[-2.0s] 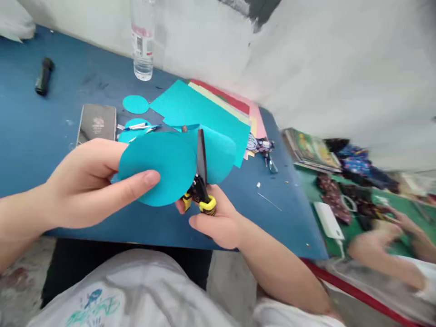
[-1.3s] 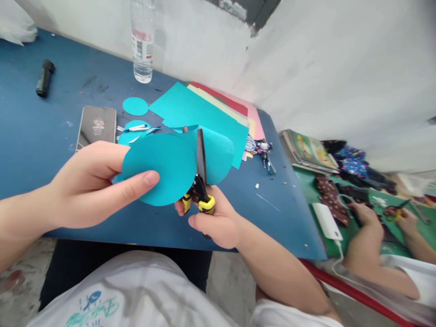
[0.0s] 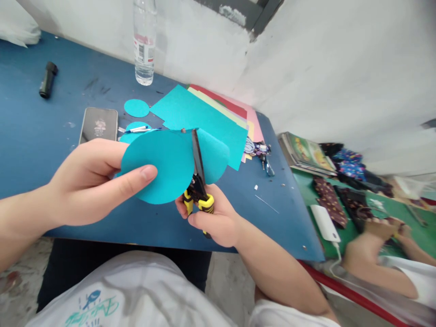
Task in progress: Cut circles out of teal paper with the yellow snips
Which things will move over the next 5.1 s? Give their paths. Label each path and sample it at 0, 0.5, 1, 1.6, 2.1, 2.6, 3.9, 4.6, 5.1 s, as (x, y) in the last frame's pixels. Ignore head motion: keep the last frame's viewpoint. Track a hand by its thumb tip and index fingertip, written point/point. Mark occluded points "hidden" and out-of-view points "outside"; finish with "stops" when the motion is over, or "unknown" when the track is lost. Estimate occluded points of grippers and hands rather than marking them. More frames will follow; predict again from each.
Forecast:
yellow and black snips: (198, 186) (197, 187) (197, 187) (197, 186) (197, 186) (197, 186) (206, 182) (200, 178) (196, 179)
large teal paper circle: (158, 167) (158, 167) (157, 167) (156, 165) (155, 162) (155, 161) (171, 157) (167, 151) (164, 144)
left hand: (180, 182)/(130, 198) (184, 182)/(128, 196) (181, 166)/(125, 194) (173, 185)/(126, 197) (161, 172)/(120, 191) (158, 168)/(128, 188) (160, 169)/(128, 182) (162, 164)/(128, 182) (162, 167)/(138, 149)
right hand: (187, 226)/(187, 214) (187, 225)/(185, 213) (187, 225)/(184, 211) (185, 225)/(186, 213) (183, 223)/(183, 212) (184, 222)/(186, 212) (188, 232)/(176, 202) (184, 221)/(181, 197) (180, 223)/(163, 183)

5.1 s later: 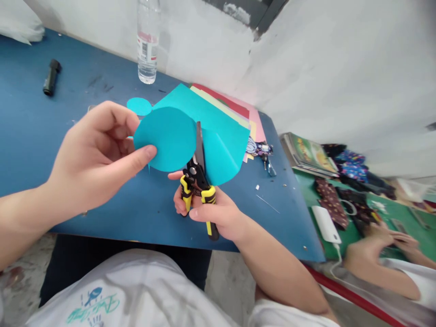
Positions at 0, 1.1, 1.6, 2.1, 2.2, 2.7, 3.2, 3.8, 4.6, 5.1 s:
large teal paper circle: (166, 139) hidden hidden (169, 156) (169, 157) (168, 158) (168, 159) (167, 161) (165, 161) (163, 159)
teal paper offcut: (220, 156) hidden hidden (218, 162) (218, 162) (218, 162) (219, 162) (218, 164) stops
right hand: (181, 218)/(164, 180) (177, 211)/(182, 194) (178, 211)/(182, 196) (181, 210)/(184, 198) (181, 210)/(184, 198) (181, 212)/(184, 199) (184, 214)/(184, 200) (184, 216)/(184, 201) (184, 217)/(186, 206) (185, 217)/(186, 205)

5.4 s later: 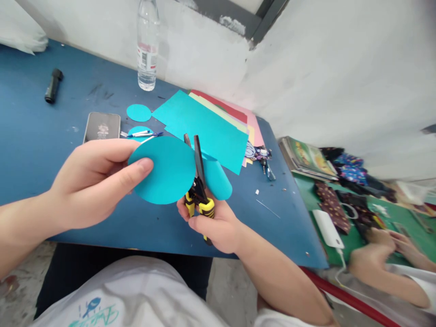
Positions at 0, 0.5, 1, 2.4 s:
left hand: (167, 166)/(139, 190) (167, 165)/(139, 186) (157, 162)/(128, 187) (165, 169)/(137, 191)

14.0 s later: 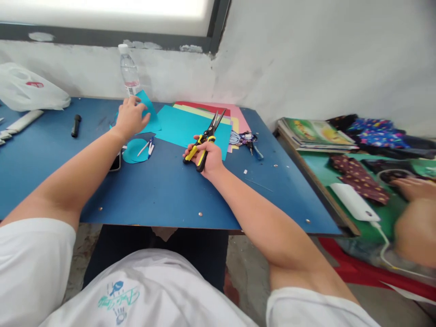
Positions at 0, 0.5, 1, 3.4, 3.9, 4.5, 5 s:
yellow and black snips: (207, 137) (203, 137) (203, 136) (208, 135) (196, 144) (177, 159) (171, 178)
teal paper offcut: (145, 108) (131, 114) stops
teal paper sheet: (183, 127) (184, 128) (183, 127) (159, 150) (163, 163) (92, 102) (79, 108)
left hand: (149, 117)/(147, 111) (181, 124)/(172, 109) (181, 116)/(171, 106) (147, 154)/(148, 158) (149, 177)/(157, 169) (130, 143)/(117, 114) (115, 140)/(92, 111)

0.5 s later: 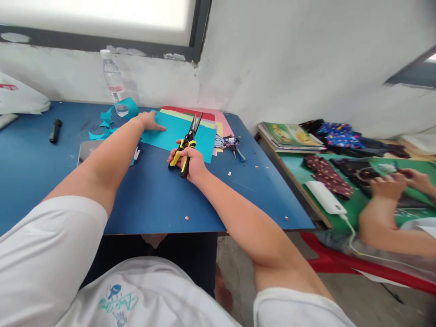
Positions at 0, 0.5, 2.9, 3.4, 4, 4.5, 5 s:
yellow and black snips: (188, 142) (188, 141) (192, 140) (181, 149) (161, 164) (156, 184) (159, 186)
teal paper sheet: (170, 133) (170, 132) (143, 155) (148, 169) (65, 109) (50, 115) (70, 119)
left hand: (169, 128)/(159, 114) (168, 121)/(158, 111) (132, 160)/(135, 164) (135, 183)/(143, 174) (112, 150)/(99, 119) (96, 147)/(70, 117) (98, 155)/(61, 116)

